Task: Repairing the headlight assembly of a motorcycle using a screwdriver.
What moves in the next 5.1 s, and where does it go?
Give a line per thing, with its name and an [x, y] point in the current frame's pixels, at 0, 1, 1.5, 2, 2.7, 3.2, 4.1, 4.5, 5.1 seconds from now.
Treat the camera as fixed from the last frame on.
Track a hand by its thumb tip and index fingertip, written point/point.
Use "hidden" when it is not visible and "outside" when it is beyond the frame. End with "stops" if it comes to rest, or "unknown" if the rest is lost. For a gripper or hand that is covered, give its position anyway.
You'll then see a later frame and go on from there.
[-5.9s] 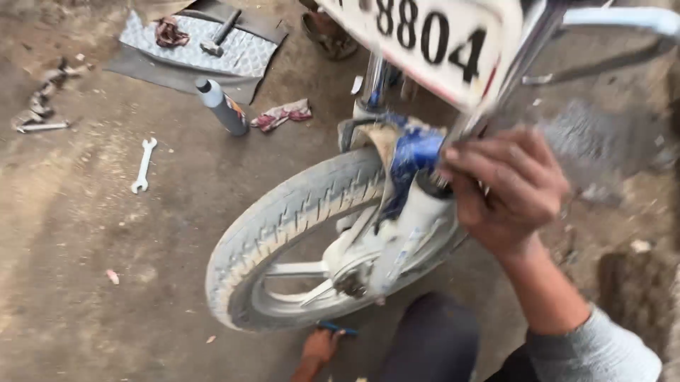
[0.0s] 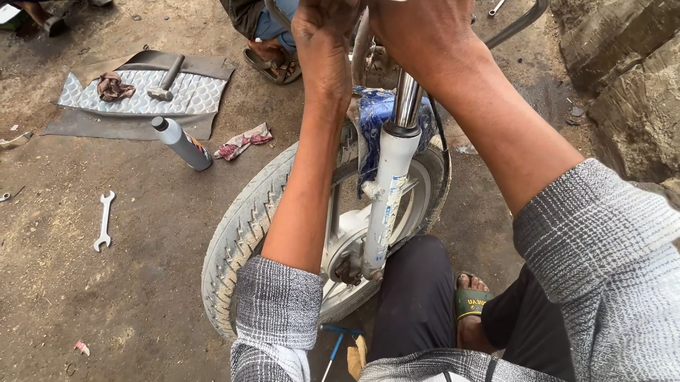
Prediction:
T-handle socket wrench with blue grip: [333, 355] [333, 355] [337, 376] [337, 344] [479, 238] [599, 100] [593, 3] outside outside
left hand: [351, 10]/outside [348, 21]/[344, 12] [349, 336]/[352, 327] [342, 346]/[333, 335] [502, 246]/[504, 228] [520, 76]/[494, 31] outside outside/[355, 3] outside

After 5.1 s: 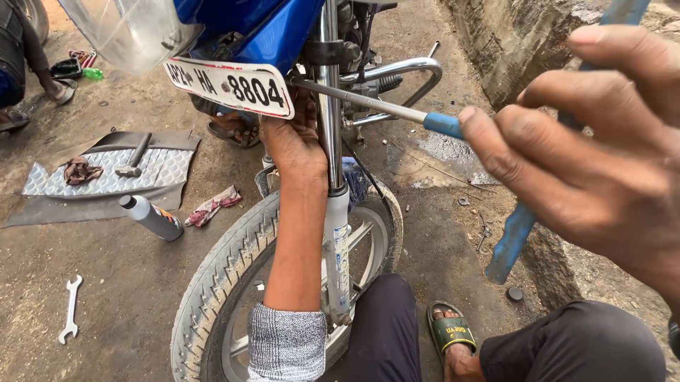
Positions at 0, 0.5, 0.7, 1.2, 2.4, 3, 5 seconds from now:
T-handle socket wrench with blue grip: [419, 118] [422, 109] [437, 98] [424, 121] [409, 128] [417, 113] [442, 85]
left hand: [273, 94]/[276, 90] [267, 90]/[277, 89] [268, 94]/[279, 87] [259, 96]/[278, 87] [269, 90]/[271, 88] [275, 104]/[274, 95] [397, 78]/[419, 79]
right hand: [505, 137]/[469, 117] [492, 135]/[472, 112] [487, 114]/[490, 96] [488, 138]/[473, 130] [472, 167]/[456, 146] [489, 147]/[472, 112] [547, 135]/[527, 109]

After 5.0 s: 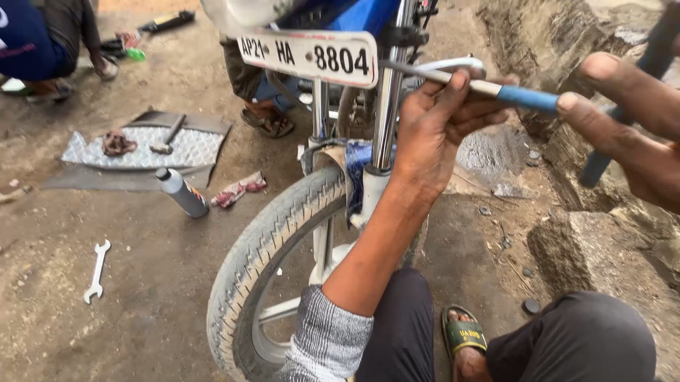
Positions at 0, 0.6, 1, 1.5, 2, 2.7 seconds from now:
T-handle socket wrench with blue grip: [492, 90] [493, 64] [522, 62] [513, 82] [502, 87] [502, 61]
left hand: [460, 75]/[479, 79] [334, 72]/[330, 61] [337, 70]/[329, 60] [332, 81]/[325, 73] [337, 75]/[335, 66] [348, 65]/[339, 56]
right hand: [588, 151]/[569, 124] [568, 94]/[592, 55] [597, 98]/[657, 59] [628, 128]/[601, 118] [608, 134]/[614, 88] [646, 10]/[590, 26]

